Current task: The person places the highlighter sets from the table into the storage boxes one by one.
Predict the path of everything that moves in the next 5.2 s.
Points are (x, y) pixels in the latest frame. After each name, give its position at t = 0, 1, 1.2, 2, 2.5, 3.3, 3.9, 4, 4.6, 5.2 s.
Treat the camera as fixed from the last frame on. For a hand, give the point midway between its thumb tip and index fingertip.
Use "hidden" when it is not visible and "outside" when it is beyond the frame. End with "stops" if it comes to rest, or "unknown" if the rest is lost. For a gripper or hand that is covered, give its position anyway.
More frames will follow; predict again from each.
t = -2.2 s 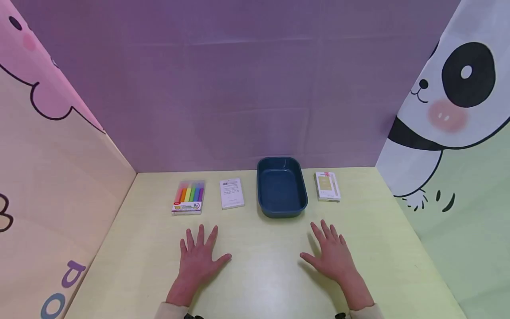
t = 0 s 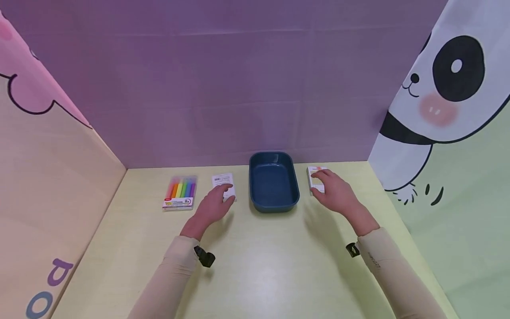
left hand: (228, 190) (238, 175) (238, 173) (241, 170) stops
right hand: (304, 182) (306, 176) (308, 172) (311, 174) (310, 178) (307, 181) (309, 181) (309, 181) (307, 177) (303, 172)

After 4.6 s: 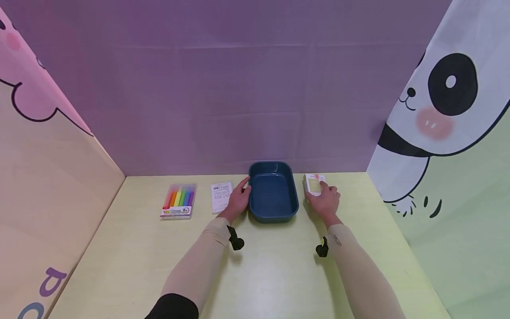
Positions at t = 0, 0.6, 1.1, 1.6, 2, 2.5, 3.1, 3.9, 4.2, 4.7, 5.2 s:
white highlighter box with yellow window: (316, 187) (312, 181) (307, 176) (297, 174) (288, 172) (280, 172) (276, 174) (274, 177) (272, 193) stops
right hand: (306, 186) (302, 181) (296, 177) (287, 176) (278, 174) (271, 174) (267, 176) (266, 179) (268, 179) (283, 181) (290, 181)

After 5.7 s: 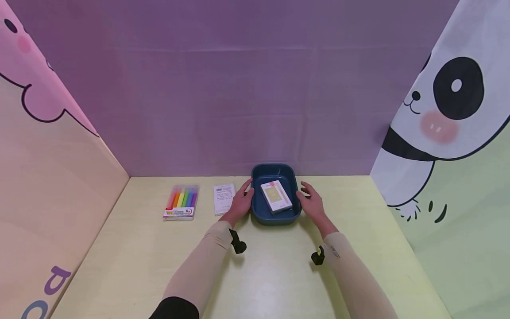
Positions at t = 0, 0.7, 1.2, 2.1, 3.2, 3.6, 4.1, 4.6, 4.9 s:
left hand: (246, 182) (246, 182) (246, 182) (244, 184) (219, 191) (219, 192) (220, 195) (220, 199) (219, 201)

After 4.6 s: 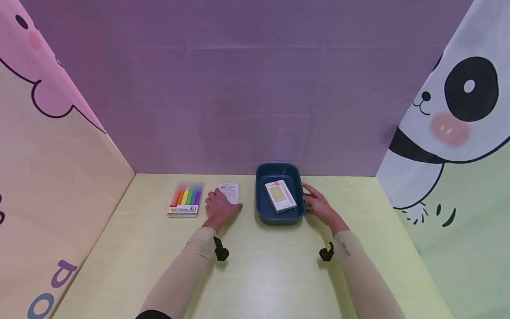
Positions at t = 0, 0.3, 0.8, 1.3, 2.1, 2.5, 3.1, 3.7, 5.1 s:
white box with printed text: (229, 196) (228, 196) (229, 196) (231, 194) (239, 186) (248, 180) (263, 182) (273, 182) (280, 191)
left hand: (224, 197) (223, 199) (222, 201) (225, 199) (231, 190) (240, 185) (254, 187) (264, 186) (275, 186)

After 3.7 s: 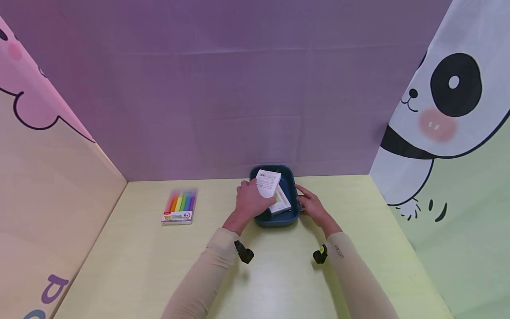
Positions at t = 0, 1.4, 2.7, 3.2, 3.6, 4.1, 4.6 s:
white box with printed text: (267, 184) (274, 193) (271, 199) stops
left hand: (258, 189) (269, 189) (237, 187) (218, 193) (206, 196) (193, 200) (187, 201)

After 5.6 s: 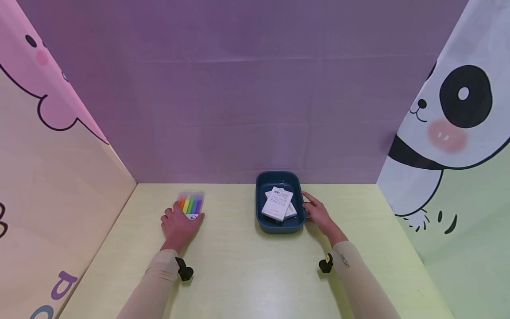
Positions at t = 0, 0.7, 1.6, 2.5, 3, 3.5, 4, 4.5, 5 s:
clear pack of rainbow highlighters: (187, 209) (187, 209) (198, 206) (220, 194) (231, 190) (240, 190) (251, 190) (264, 192) (272, 191)
left hand: (185, 207) (184, 211) (192, 207) (213, 196) (223, 192) (232, 192) (242, 192) (253, 195) (261, 194)

